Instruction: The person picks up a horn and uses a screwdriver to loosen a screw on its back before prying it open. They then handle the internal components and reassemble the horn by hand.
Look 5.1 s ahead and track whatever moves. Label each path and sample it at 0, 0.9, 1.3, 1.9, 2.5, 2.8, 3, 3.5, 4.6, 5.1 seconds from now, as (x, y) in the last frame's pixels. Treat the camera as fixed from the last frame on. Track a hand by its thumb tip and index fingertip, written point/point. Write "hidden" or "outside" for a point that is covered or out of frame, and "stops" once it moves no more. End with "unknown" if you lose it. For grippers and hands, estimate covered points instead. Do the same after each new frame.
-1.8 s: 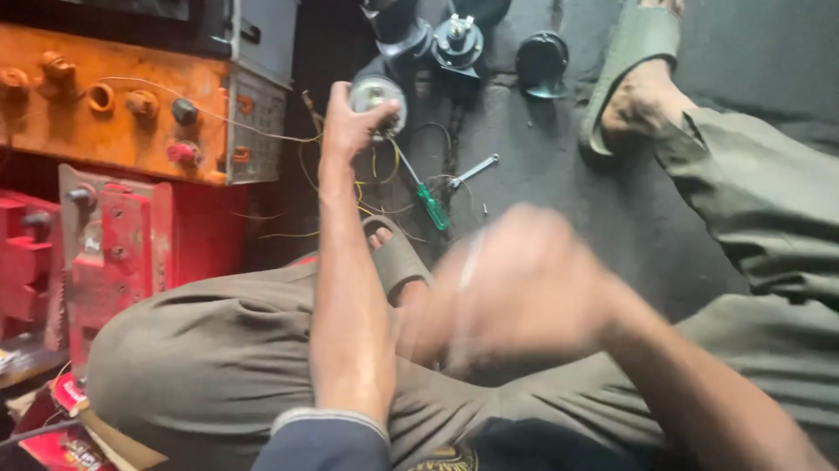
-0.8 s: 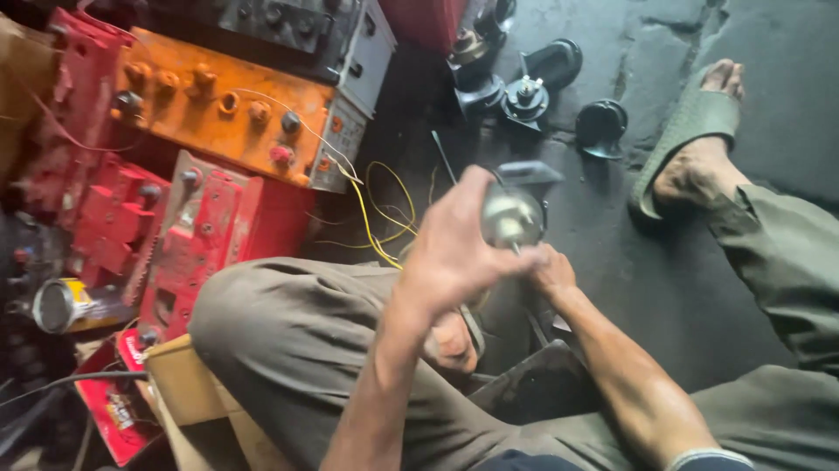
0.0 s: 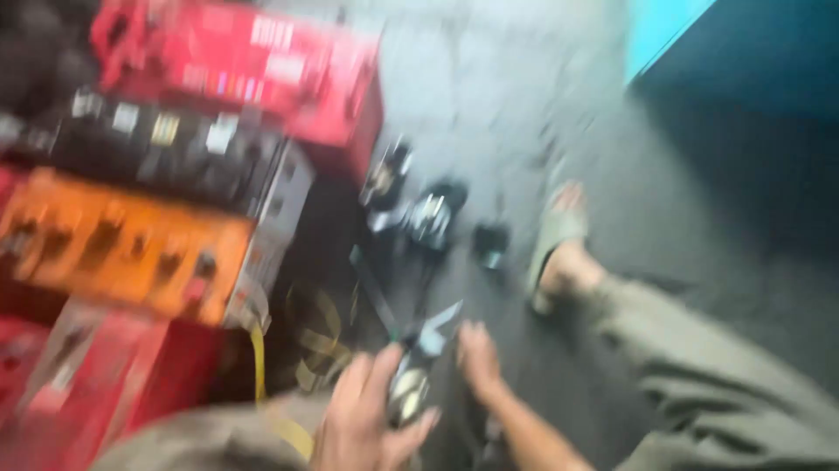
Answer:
black and silver vehicle horn: (413, 377) (419, 395) outside outside outside outside outside (421, 463) (429, 468) (412, 462)
left hand: (437, 403)/(405, 342) (428, 416)/(425, 391) outside outside outside outside outside outside/(404, 451) outside/(412, 454) outside/(398, 427)
right hand: (467, 337)/(468, 327) (472, 320)/(475, 313) (474, 376)/(478, 353) outside outside/(461, 461) outside/(440, 428) outside/(429, 404) outside/(433, 437) (460, 459)/(444, 396) (433, 448)/(418, 388)

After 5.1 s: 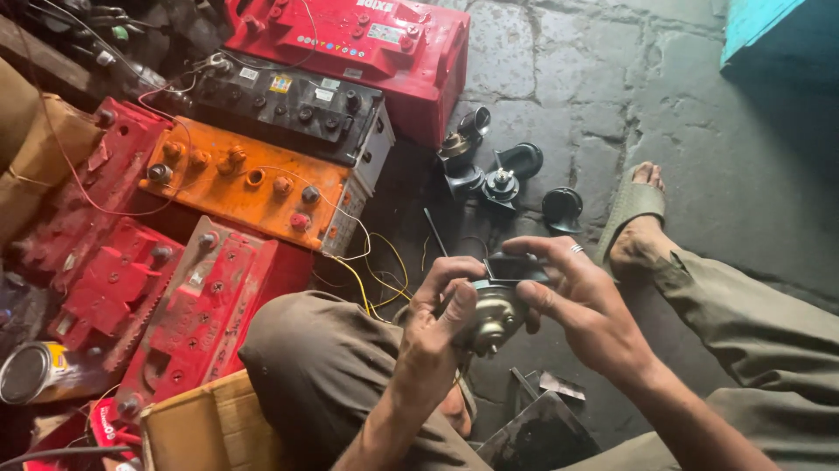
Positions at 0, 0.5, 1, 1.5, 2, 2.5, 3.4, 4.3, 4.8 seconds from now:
black and silver vehicle horn: (498, 304) (486, 304) (483, 287) (485, 290) (487, 293) (485, 293) (486, 287) (414, 297) (433, 312)
green-handled screwdriver: (437, 235) (437, 235) (437, 235) (437, 235) (437, 235) (437, 235) (437, 235) (551, 297) (591, 297)
left hand: (485, 307)/(487, 279) (466, 286)/(469, 267) (458, 267)/(468, 260) (447, 270)/(458, 260) (454, 278)/(459, 266) (451, 268)/(456, 264) (458, 257)/(467, 257) (367, 273)/(381, 264) (392, 287)/(400, 280)
right hand: (519, 292)/(505, 254) (507, 284)/(496, 254) (478, 320)/(515, 267) (471, 337)/(509, 264) (469, 331)/(510, 272) (478, 328)/(514, 258) (523, 246)/(500, 242) (542, 307)/(544, 286) (520, 296)/(529, 269)

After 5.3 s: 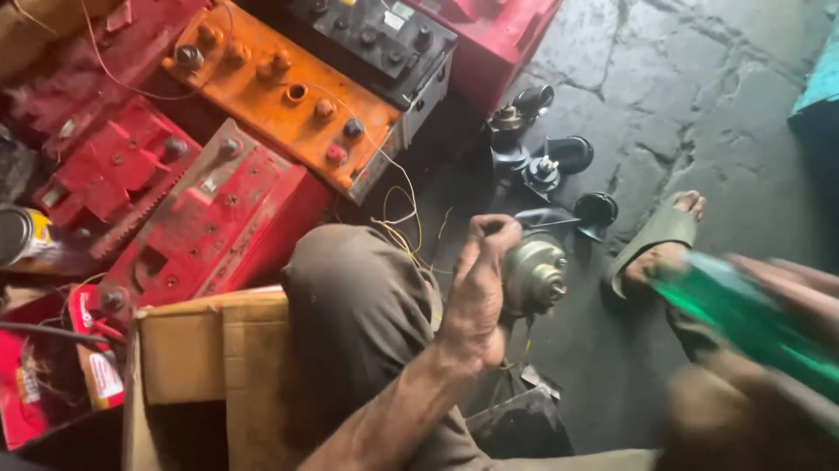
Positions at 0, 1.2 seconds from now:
black and silver vehicle horn: (534, 268) (567, 295)
green-handled screwdriver: (760, 334) (611, 272)
left hand: (495, 228)/(512, 232) (579, 299)/(567, 251)
right hand: (583, 269)/(616, 253) (611, 292)/(583, 277)

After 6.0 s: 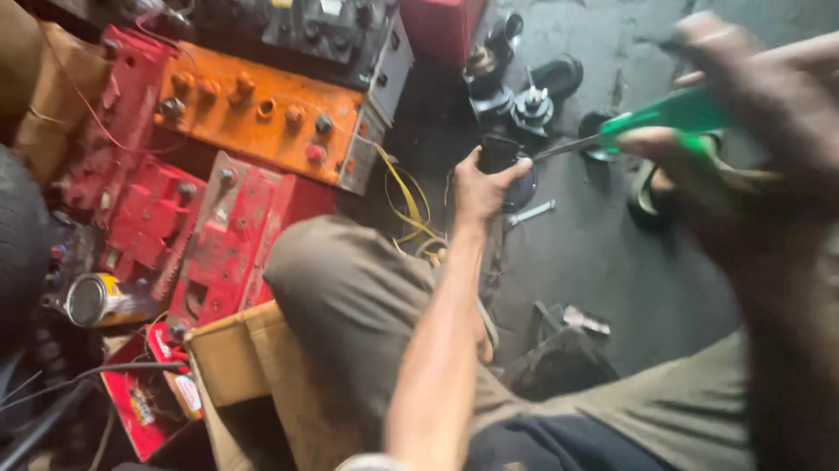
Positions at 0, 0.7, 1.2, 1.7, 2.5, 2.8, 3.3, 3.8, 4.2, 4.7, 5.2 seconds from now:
black and silver vehicle horn: (506, 175) (499, 147) (491, 137) (494, 125) (501, 124) (503, 124) (504, 126) (497, 130) (498, 131) (498, 133) (505, 145)
green-handled screwdriver: (616, 133) (561, 185) (581, 194) (579, 190) (571, 196) (577, 195) (592, 170) (593, 172) (586, 172) (592, 171) (601, 175)
left hand: (532, 176)/(513, 163) (514, 159)/(494, 144) (511, 143)/(497, 131) (516, 128)/(499, 118) (520, 129)/(503, 117) (522, 131)/(503, 117) (523, 135)/(504, 119) (513, 139)/(487, 115) (517, 139)/(502, 124) (515, 143)/(495, 125) (517, 147)/(507, 133)
right hand: (694, 113)/(760, 51) (583, 204)/(602, 188) (589, 217)/(600, 199) (583, 211)/(594, 195) (579, 216)/(588, 205) (586, 213)/(595, 201) (611, 194)/(624, 169) (597, 180)/(609, 173) (594, 200)/(611, 174) (605, 198)/(619, 179) (610, 182)/(626, 171)

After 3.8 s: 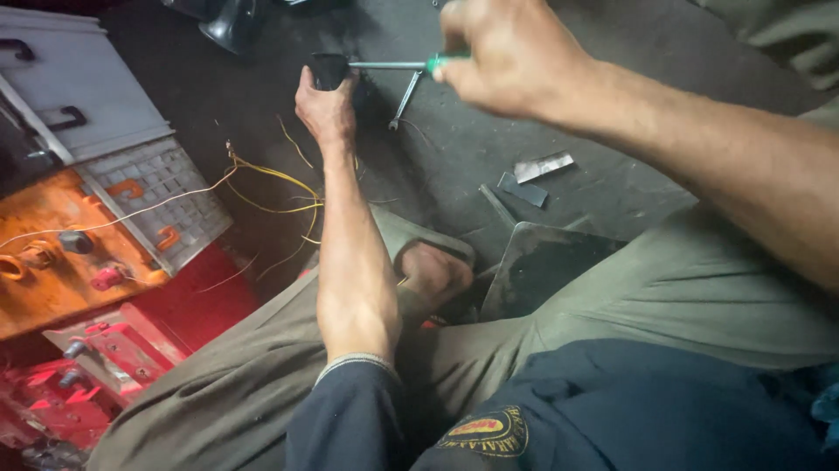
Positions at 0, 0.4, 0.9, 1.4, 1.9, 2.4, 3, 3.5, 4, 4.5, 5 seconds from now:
black and silver vehicle horn: (329, 72) (327, 74) (332, 75) (347, 83) (349, 84) (349, 81) (344, 82) (345, 80) stops
green-handled screwdriver: (425, 65) (426, 66) (428, 62) (429, 70) (435, 55) (426, 45) (433, 76) (432, 69) (420, 62) (430, 37) (426, 40)
left hand: (354, 67)/(304, 63) (353, 67)/(326, 61) (358, 71)/(323, 67) (360, 77)/(339, 67) (375, 79)/(346, 71) (375, 73)/(342, 71) (369, 73)/(336, 74) (367, 78)/(349, 75) stops
right hand: (439, 73)/(448, 50) (462, 94)/(460, 42) (467, 87)/(471, 43) (445, 70)/(456, 37) (468, 77)/(470, 30) (448, 36)/(471, 52) (473, 113)/(466, 68) (489, 98)/(451, 61) (485, 84)/(442, 60) (455, 49)/(459, 14) (455, 62)/(455, 22)

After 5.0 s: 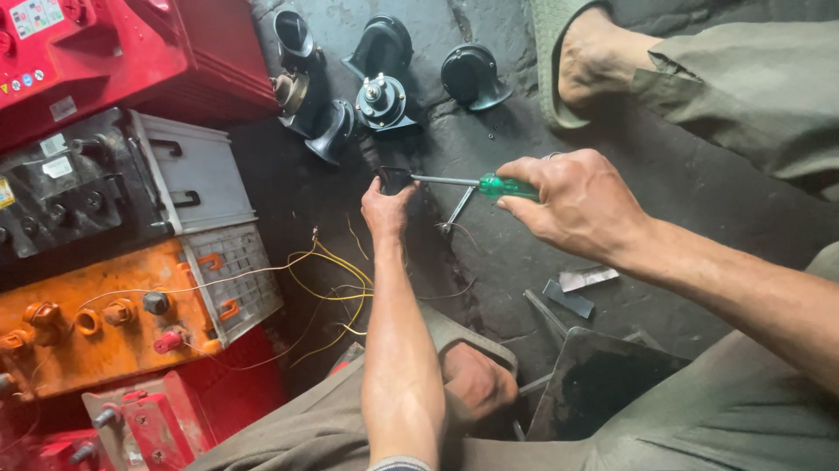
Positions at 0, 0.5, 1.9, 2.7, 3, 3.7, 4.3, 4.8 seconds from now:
black and silver vehicle horn: (395, 179) (400, 182) (440, 258) (443, 248) stops
green-handled screwdriver: (478, 183) (465, 180) (535, 270) (513, 294) (500, 287) (474, 274) (460, 293) (442, 294)
left hand: (415, 183)/(397, 174) (420, 185)/(399, 179) (456, 258)/(428, 245) (466, 243)/(428, 243) stops
right hand: (501, 203)/(503, 172) (477, 194)/(483, 173) (559, 293)/(561, 267) (541, 325)/(540, 291) (524, 316)/(525, 285) (479, 288)/(492, 260) (477, 321)/(461, 277) (466, 314)/(438, 280)

